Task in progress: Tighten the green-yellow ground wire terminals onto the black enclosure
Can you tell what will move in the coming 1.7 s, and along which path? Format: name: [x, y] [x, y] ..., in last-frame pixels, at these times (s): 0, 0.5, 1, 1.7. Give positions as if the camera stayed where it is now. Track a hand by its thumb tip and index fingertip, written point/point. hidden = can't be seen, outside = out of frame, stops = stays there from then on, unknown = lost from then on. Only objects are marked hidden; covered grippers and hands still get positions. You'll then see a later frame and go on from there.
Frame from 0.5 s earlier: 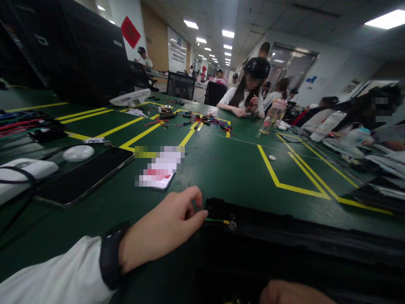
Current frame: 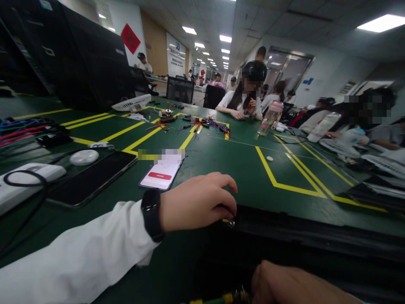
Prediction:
small metal hand tool: hidden hidden [257, 303] outside
right hand: outside outside outside [248, 293]/[250, 296]

